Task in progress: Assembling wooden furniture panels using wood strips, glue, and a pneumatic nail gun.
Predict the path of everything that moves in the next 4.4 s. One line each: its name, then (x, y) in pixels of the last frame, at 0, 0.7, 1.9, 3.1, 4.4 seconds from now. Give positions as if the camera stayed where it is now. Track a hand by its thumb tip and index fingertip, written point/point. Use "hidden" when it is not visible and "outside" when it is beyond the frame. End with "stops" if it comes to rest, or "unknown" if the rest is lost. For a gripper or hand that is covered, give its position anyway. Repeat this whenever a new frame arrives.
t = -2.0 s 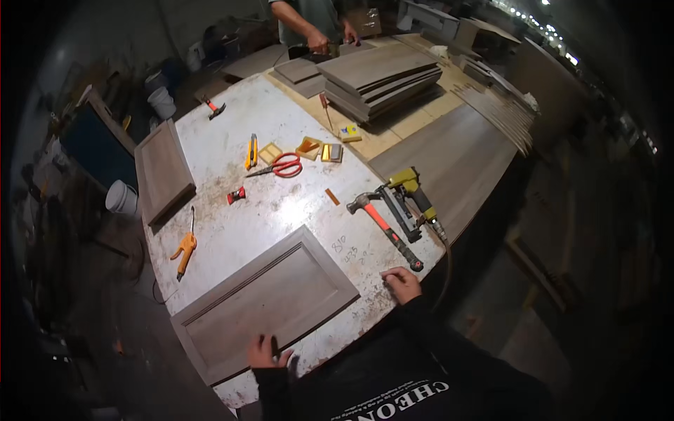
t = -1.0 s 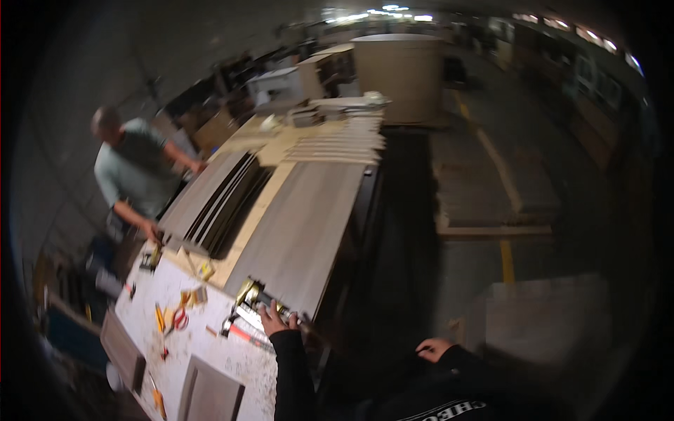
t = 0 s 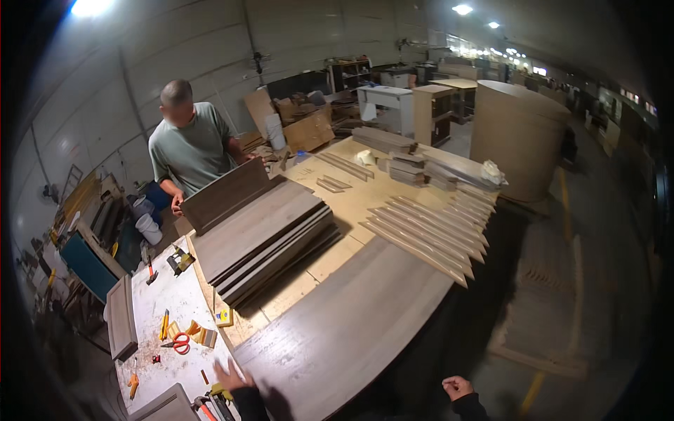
flat gray wooden panel: (256, 225) (253, 224) (344, 331) (365, 321) (364, 323)
long mitered wood strip: (442, 218) (442, 218) (442, 218) (442, 218) (317, 210)
left hand: (246, 375)/(228, 361) (263, 268)/(247, 255) (353, 366)/(354, 351) (342, 354)/(315, 343) (348, 265)/(335, 249)
right hand: (446, 384)/(445, 383) (439, 306)/(438, 305) (390, 325)/(385, 322) (457, 298)/(470, 289) (394, 310)/(387, 290)

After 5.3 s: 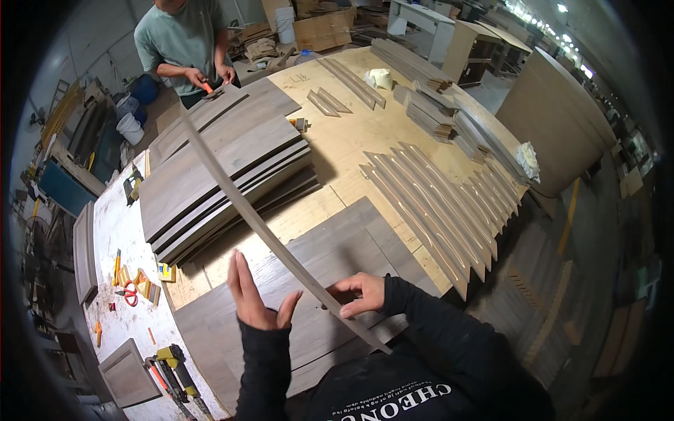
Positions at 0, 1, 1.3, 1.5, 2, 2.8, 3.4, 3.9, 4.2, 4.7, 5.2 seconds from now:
long mitered wood strip: (272, 242) (297, 274) (299, 270) (302, 268) (296, 277) stops
short mitered wood strip: (485, 200) (485, 200) (485, 200) (485, 200) (485, 200) (470, 205) (411, 253) (372, 274) (375, 268) stops
left hand: (295, 292)/(259, 260) (280, 305)/(275, 278) (279, 305)/(274, 280) (278, 305)/(273, 280) (256, 309)/(249, 298) (336, 301)/(330, 283) (397, 293)/(387, 269) (376, 284)/(358, 282) (380, 278)/(353, 272) (350, 276)/(322, 257) (328, 266)/(322, 248)
right hand: (342, 317)/(322, 300) (358, 251)/(366, 236) (355, 254)/(361, 243) (359, 255)/(363, 244) (479, 248)/(489, 242) (473, 227)/(484, 217) (430, 285)/(410, 286) (390, 284)/(383, 277) (374, 257)/(372, 245) (370, 262)/(369, 249) (367, 262)/(368, 247)

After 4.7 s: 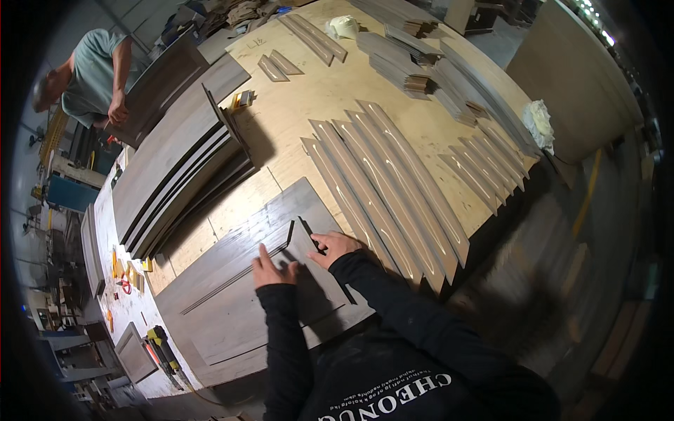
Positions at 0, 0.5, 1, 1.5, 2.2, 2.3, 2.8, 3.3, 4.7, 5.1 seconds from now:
long mitered wood strip: (420, 175) (420, 175) (420, 175) (420, 175) (420, 175) (420, 175) (420, 175) (420, 175) (400, 183) (276, 197)
left hand: (294, 266)/(262, 247) (276, 252)/(269, 233) (283, 249)/(278, 228) (282, 252)/(274, 230) (320, 274)/(301, 259) (315, 270)/(296, 256) (294, 239)/(278, 227) (286, 243)/(263, 232) (317, 290)/(288, 275) (293, 279)/(252, 237)
right hand: (313, 253)/(317, 235) (311, 253)/(315, 234) (314, 249)/(318, 231) (313, 250)/(314, 233) (316, 252)/(316, 237) (316, 252)/(316, 237) (329, 277)/(327, 258) (325, 278)/(326, 252) (438, 284)/(432, 274) (390, 334)/(378, 310)

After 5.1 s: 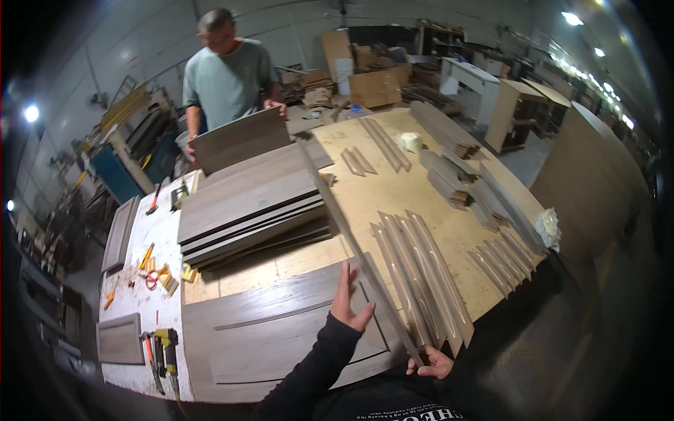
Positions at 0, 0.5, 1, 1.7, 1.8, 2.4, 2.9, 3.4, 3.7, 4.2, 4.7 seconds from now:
short mitered wood strip: (368, 310) (368, 310) (368, 310) (368, 310) (368, 310) (368, 310) (368, 310) (368, 310) (368, 310) (372, 310) (390, 306)
long mitered wood strip: (356, 253) (276, 266) (316, 365) (314, 362) (315, 363) (306, 368) stops
short mitered wood strip: (489, 273) (489, 273) (489, 273) (489, 273) (489, 273) (489, 273) (488, 270) (422, 281) (338, 341) (206, 343) (217, 345)
left hand: (368, 302)/(349, 266) (251, 348)/(237, 316) (285, 380)/(285, 361) (295, 376)/(295, 356) (296, 375)/(296, 356) (305, 363)/(298, 347) (342, 352)/(342, 338) (364, 351)/(362, 336) (332, 346)/(339, 333) (220, 352)/(207, 349) (229, 349)/(213, 345)
right hand: (419, 371)/(410, 354) (365, 343)/(373, 319) (390, 337)/(391, 332) (387, 338)/(390, 337) (387, 338)/(390, 337) (477, 322)/(487, 316) (488, 296)/(507, 286) (431, 314)/(425, 304) (371, 352)/(355, 356) (360, 316)/(364, 307) (386, 313)/(397, 296)

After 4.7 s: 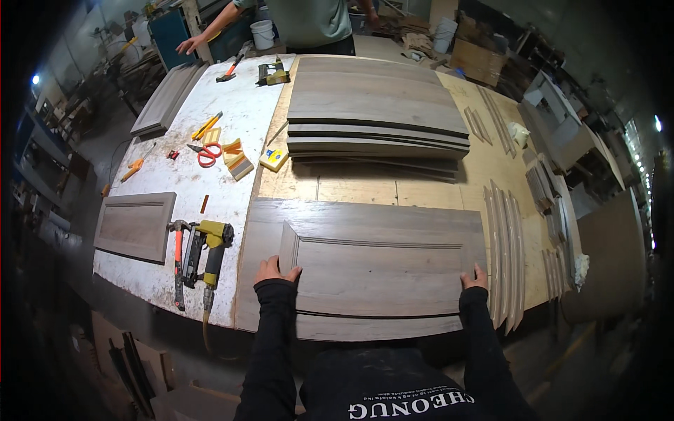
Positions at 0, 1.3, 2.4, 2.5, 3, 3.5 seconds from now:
flat gray wooden panel: (377, 276) (373, 282) (370, 295) (369, 295) (369, 297) (352, 299)
long mitered wood strip: (379, 236) (373, 237) (360, 253) (358, 252) (358, 253) (351, 256)
short mitered wood strip: (471, 270) (466, 268) (452, 279) (452, 279) (451, 281) (429, 284)
long mitered wood strip: (374, 306) (373, 311) (385, 327) (385, 327) (384, 328) (369, 333)
short mitered wood strip: (285, 263) (284, 284) (286, 313) (283, 313) (284, 312) (288, 309)
left hand: (297, 271)/(276, 260) (288, 331)/(276, 315) (294, 354)/(287, 347) (293, 354)/(286, 347) (294, 353)/(286, 346) (302, 356)/(294, 352)
right hand: (463, 276)/(475, 263) (461, 269)/(473, 256) (316, 350)/(311, 342) (315, 350)/(310, 342) (316, 348)/(296, 336) (316, 349)/(297, 338)

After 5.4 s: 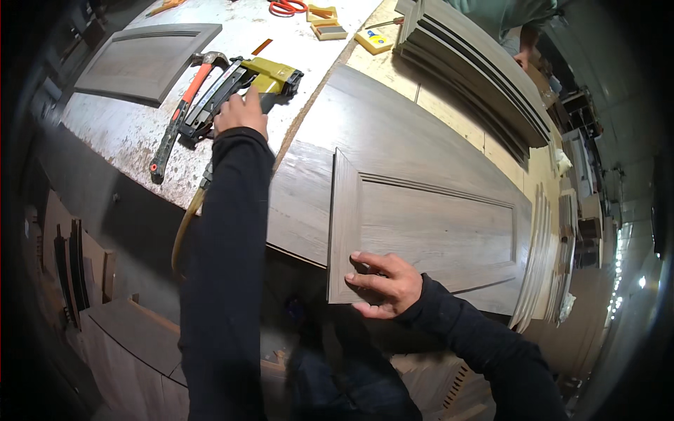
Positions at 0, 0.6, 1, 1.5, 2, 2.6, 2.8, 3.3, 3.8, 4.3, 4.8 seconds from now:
flat gray wooden panel: (437, 232) (437, 232) (437, 232) (437, 232) (437, 232) (437, 232) (457, 237) (438, 239) (428, 228) (425, 220) (424, 219)
long mitered wood strip: (444, 181) (444, 181) (444, 181) (444, 181) (444, 181) (444, 181) (462, 186) (437, 185) (384, 203) (397, 213) (397, 212)
short mitered wood strip: (519, 234) (519, 234) (519, 234) (519, 234) (519, 234) (519, 234) (533, 239) (514, 239) (471, 124) (454, 102) (454, 103)
long mitered wood strip: (442, 282) (442, 282) (442, 282) (442, 282) (442, 282) (442, 282) (464, 281) (442, 285) (468, 256) (465, 241) (463, 240)
short mitered wood strip: (345, 225) (345, 225) (345, 225) (345, 225) (345, 225) (345, 225) (361, 224) (338, 235) (384, 338) stops
yellow pneumatic nail gun: (256, 86) (243, 280) (267, 294) (269, 291) (269, 293) (258, 292) (254, 185) (243, 115) stops
left hand: (262, 121)/(246, 92) (241, 306)/(232, 272) (267, 320)/(270, 295) (271, 318)/(275, 294) (271, 319)/(276, 297) (261, 315)/(262, 288) (247, 194)/(246, 171) (342, 166)/(339, 150) (322, 319)/(308, 303) (360, 348)/(348, 326) (351, 341)/(347, 325)
right hand: (363, 301)/(354, 278) (368, 299)/(358, 275) (370, 301)/(360, 275) (369, 300)/(361, 274) (370, 300)/(363, 275) (364, 299)/(355, 275) (371, 298)/(366, 276) (491, 279)/(505, 282) (474, 252)/(496, 226) (380, 347)/(389, 318) (377, 343)/(383, 317)

